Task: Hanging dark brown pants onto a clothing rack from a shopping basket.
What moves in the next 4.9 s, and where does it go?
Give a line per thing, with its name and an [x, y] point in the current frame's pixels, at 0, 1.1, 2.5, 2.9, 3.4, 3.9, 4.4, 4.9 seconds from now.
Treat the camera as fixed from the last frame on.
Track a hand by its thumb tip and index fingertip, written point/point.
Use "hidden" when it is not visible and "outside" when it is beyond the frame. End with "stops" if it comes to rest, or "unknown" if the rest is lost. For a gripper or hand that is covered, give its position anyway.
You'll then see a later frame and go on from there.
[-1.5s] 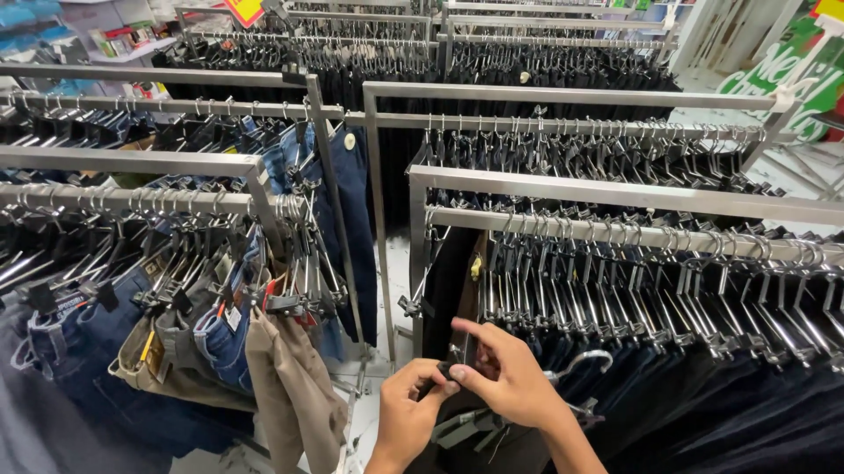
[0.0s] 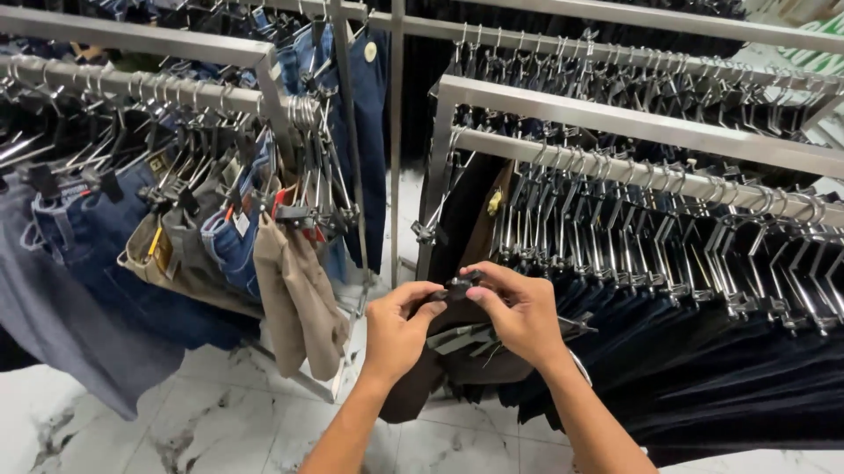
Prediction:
dark brown pants on a clip hanger: [462, 345] [445, 360] [451, 353] [448, 369] [482, 408] [499, 457] [480, 416] [439, 428]
left hand: [443, 302]/[442, 288] [428, 295]/[425, 278] [402, 294]/[403, 289] [405, 325]/[392, 286] [501, 320]/[500, 322] [492, 437]/[485, 414] [485, 395]/[482, 347] [468, 365]/[453, 339]
right hand: [466, 288]/[466, 269] [433, 297]/[433, 278] [500, 317]/[497, 299] [474, 336]/[469, 311] [480, 363]/[472, 346] [497, 407]/[485, 391] [489, 420]/[477, 380] [474, 446]/[476, 405]

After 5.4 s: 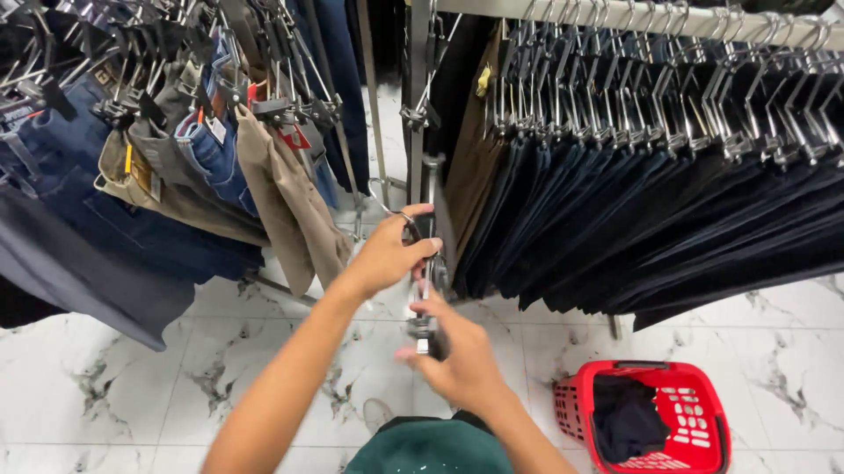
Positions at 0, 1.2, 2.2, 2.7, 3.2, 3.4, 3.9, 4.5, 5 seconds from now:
dark brown pants on a clip hanger: [430, 270] [435, 286] [468, 296] [482, 278] [490, 283] [488, 293] [472, 296] [479, 306] [456, 322]
left hand: [432, 247]/[432, 217] [427, 230]/[437, 222] [468, 251]/[480, 232] [418, 319]/[426, 305] [412, 326]/[418, 318] [405, 330]/[413, 323] [410, 334]/[418, 326] [415, 342]/[426, 333] [412, 351]/[420, 338]
right hand: [397, 352]/[415, 311] [456, 236]/[457, 218] [477, 258]/[480, 243] [514, 257]/[515, 234] [537, 250]/[540, 233] [516, 261]/[519, 242] [500, 275]/[501, 253] [505, 284]/[507, 267] [459, 294]/[470, 283]

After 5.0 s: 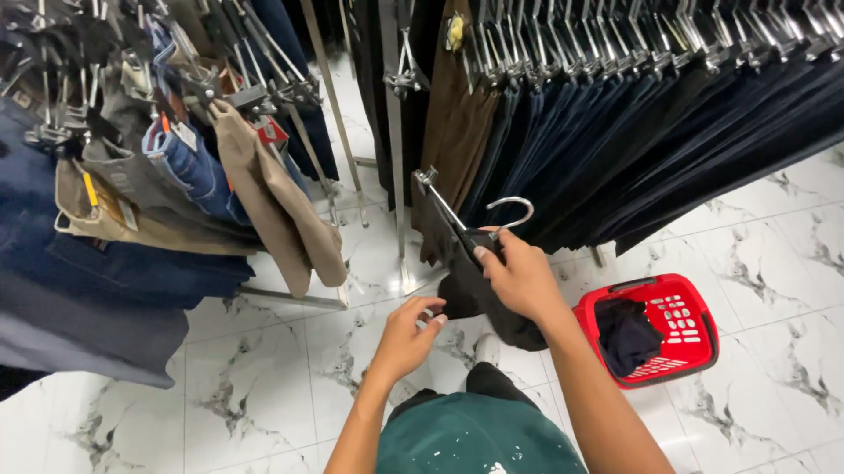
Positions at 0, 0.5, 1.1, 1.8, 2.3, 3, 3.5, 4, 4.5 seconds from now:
dark brown pants on a clip hanger: [481, 279] [501, 268] [515, 275] [424, 253] [432, 244] [483, 239] [505, 184] [476, 96] [457, 10]
left hand: [443, 318]/[446, 303] [394, 335]/[403, 324] [423, 305]/[430, 296] [399, 216]/[392, 205] [414, 210]/[406, 192] [466, 200]/[438, 177] [510, 137]/[489, 123] [497, 73]/[459, 57] [476, 11]/outside
right hand: [479, 250]/[485, 238] [552, 231]/[554, 218] [565, 235]/[564, 228] [546, 242]/[536, 225] [564, 233]/[556, 224] [597, 213]/[583, 207] [538, 95]/[518, 57] [500, 6]/outside outside

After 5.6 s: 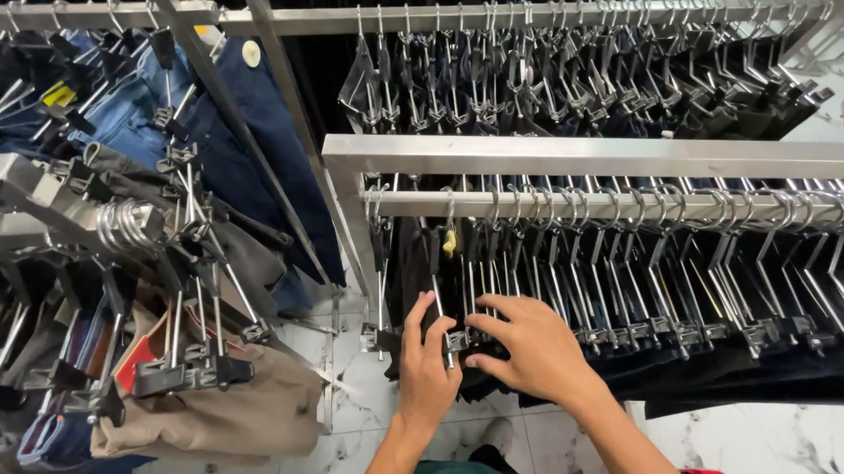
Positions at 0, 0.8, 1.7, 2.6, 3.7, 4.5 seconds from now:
left hand: [454, 339]/[453, 325] [461, 351]/[460, 326] [449, 341]/[458, 304] [400, 372]/[404, 339] [397, 375]/[394, 360] [397, 391]/[393, 373]
right hand: [470, 363]/[470, 321] [482, 362]/[469, 328] [459, 357]/[467, 363] [425, 387]/[446, 371] [479, 372]/[482, 389] [478, 377]/[478, 393]

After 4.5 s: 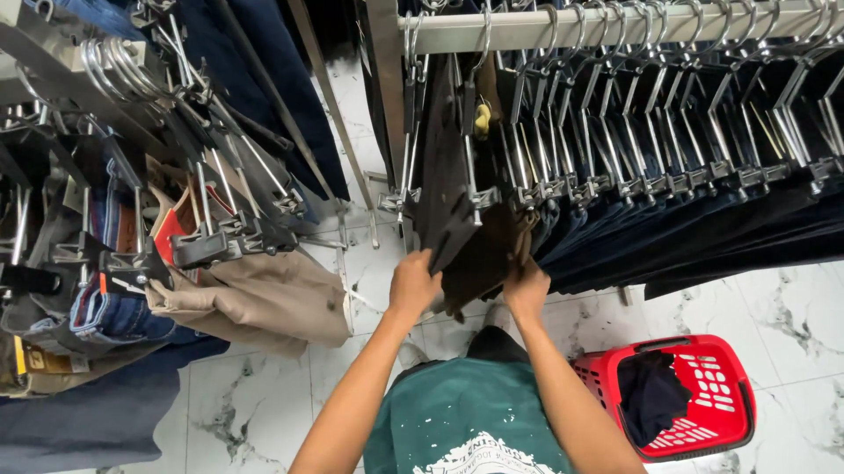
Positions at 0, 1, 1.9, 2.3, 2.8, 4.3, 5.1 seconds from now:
dark brown pants on a clip hanger: [451, 178] [462, 170] [461, 168] [453, 166] [497, 152] [537, 137] [531, 135]
left hand: [437, 273]/[431, 258] [481, 239]/[468, 199] [481, 247]/[478, 216] [481, 250]/[481, 222] [556, 191]/[502, 142] [571, 189]/[546, 136] [570, 198]/[546, 145]
right hand: [515, 256]/[515, 272] [504, 247]/[507, 261] [538, 241]/[539, 247] [525, 253]/[534, 268] [556, 164]/[532, 133] [610, 113]/[616, 85] [556, 48]/[569, 6]

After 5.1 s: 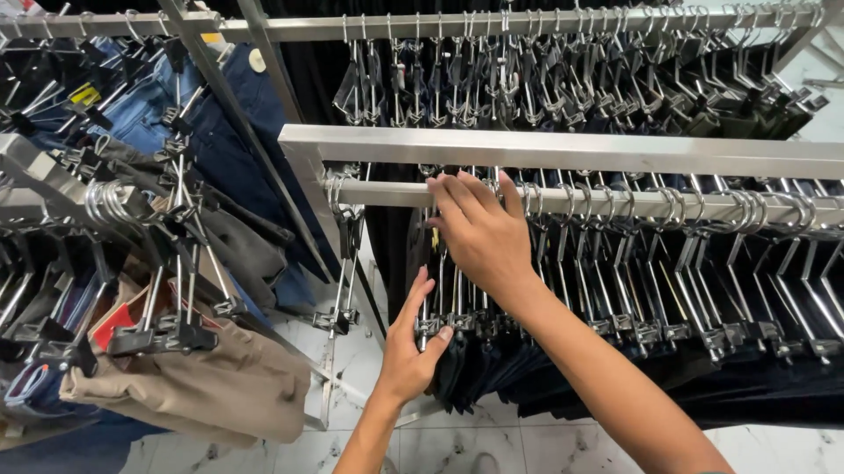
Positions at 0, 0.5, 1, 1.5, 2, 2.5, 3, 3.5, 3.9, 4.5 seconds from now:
dark brown pants on a clip hanger: [419, 270] [422, 276] [426, 276] [419, 288] [410, 279] [416, 276] [414, 278] [413, 293] [413, 285] [417, 284]
left hand: [447, 328]/[435, 279] [453, 333]/[431, 277] [469, 346]/[419, 279] [489, 356]/[429, 320] [463, 355]/[421, 344] [451, 363]/[445, 343] [459, 370]/[458, 360] [446, 370]/[446, 349] [424, 362]/[428, 350] [414, 364]/[423, 365]
right hand: [429, 209]/[434, 183] [506, 327]/[511, 282] [555, 368]/[570, 353] [538, 349]/[545, 349] [537, 349]/[546, 361] [536, 352]/[545, 357] unknown

